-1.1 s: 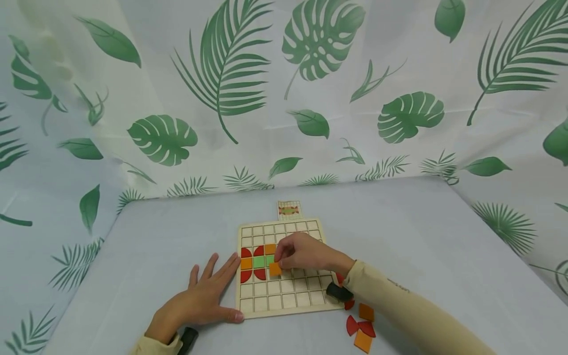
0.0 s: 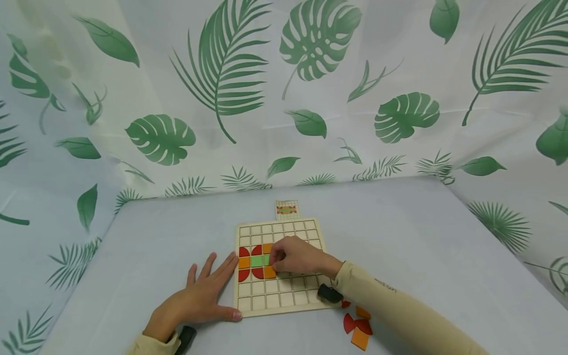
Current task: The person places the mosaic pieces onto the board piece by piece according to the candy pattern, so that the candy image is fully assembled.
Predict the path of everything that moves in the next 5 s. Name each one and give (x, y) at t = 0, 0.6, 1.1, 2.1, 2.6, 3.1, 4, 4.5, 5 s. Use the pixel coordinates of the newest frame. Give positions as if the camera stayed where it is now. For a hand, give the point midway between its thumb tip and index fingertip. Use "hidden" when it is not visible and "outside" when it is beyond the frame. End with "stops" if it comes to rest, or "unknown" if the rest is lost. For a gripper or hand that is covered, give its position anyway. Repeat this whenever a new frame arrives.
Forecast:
orange square tile: (363, 313) (363, 313) (363, 313) (363, 313) (363, 313) (363, 313) (367, 313) (368, 311) (351, 298)
right hand: (283, 267) (283, 267) (288, 267) (344, 263) (365, 286) (371, 304) (373, 310) (375, 305) (358, 292)

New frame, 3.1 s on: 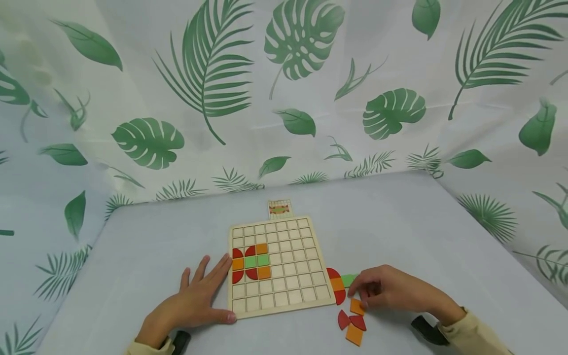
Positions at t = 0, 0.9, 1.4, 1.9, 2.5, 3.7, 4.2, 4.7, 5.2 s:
orange square tile: (358, 307) (360, 309) (361, 307) (344, 295) (323, 268) (288, 242) (279, 244) (274, 244) (273, 247)
right hand: (364, 299) (366, 306) (368, 300) (351, 288) (330, 263) (297, 238) (288, 240) (284, 241) (283, 243)

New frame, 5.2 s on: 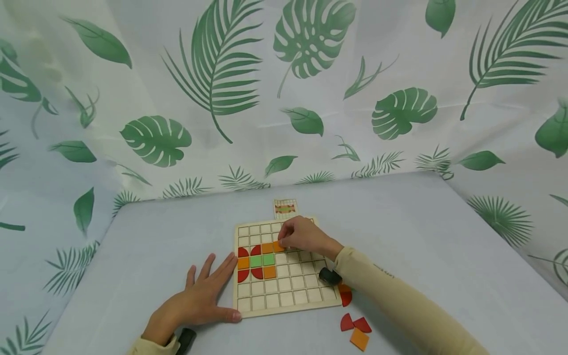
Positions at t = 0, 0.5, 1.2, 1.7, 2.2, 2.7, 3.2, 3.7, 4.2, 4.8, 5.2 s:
green square tile: (365, 279) (365, 279) (365, 279) (365, 279) (365, 279) (365, 279) (364, 278) (366, 277) (364, 271) (346, 255) (327, 248)
right hand: (289, 243) (289, 244) (290, 242) (312, 238) (338, 251) (358, 263) (371, 275) (373, 279) (370, 267) (356, 253) (339, 246)

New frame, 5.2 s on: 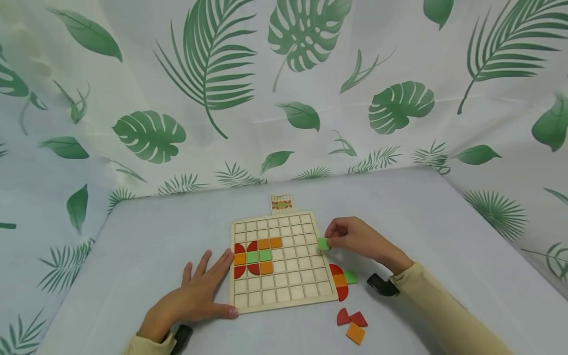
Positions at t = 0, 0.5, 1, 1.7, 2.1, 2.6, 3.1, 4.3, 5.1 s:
green square tile: (324, 244) (304, 242) (286, 246) (278, 251) stops
right hand: (336, 242) (316, 239) (298, 242) (290, 247) (290, 248) (289, 250) (291, 246) (366, 310) (366, 330)

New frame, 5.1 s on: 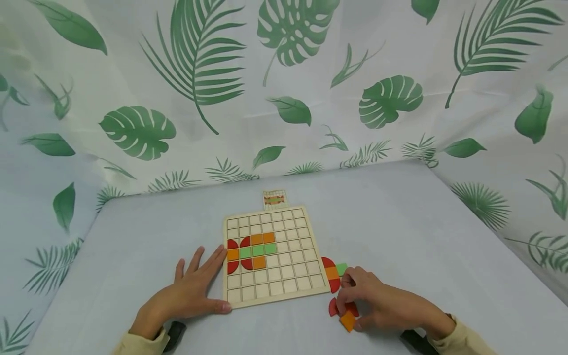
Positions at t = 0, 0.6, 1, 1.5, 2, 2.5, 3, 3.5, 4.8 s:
orange square tile: (349, 320) (344, 307) (334, 295) (311, 270) (296, 254) (282, 247) (275, 253) (273, 259) (271, 261)
right hand: (357, 321) (351, 304) (341, 290) (320, 267) (305, 251) (292, 244) (285, 248) (284, 253) (285, 257)

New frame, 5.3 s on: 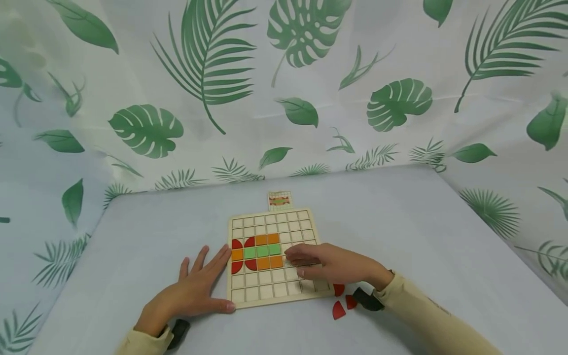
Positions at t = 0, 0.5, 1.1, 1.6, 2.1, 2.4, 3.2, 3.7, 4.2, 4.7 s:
red quarter-circle tile: (351, 302) (351, 302) (351, 302) (351, 302) (353, 300) (354, 299) (354, 297) (350, 288) (338, 262) (321, 242)
right hand: (301, 262) (331, 268) (358, 293) (356, 304) (359, 299) (358, 302) (360, 300) (356, 291) (344, 262) (329, 243)

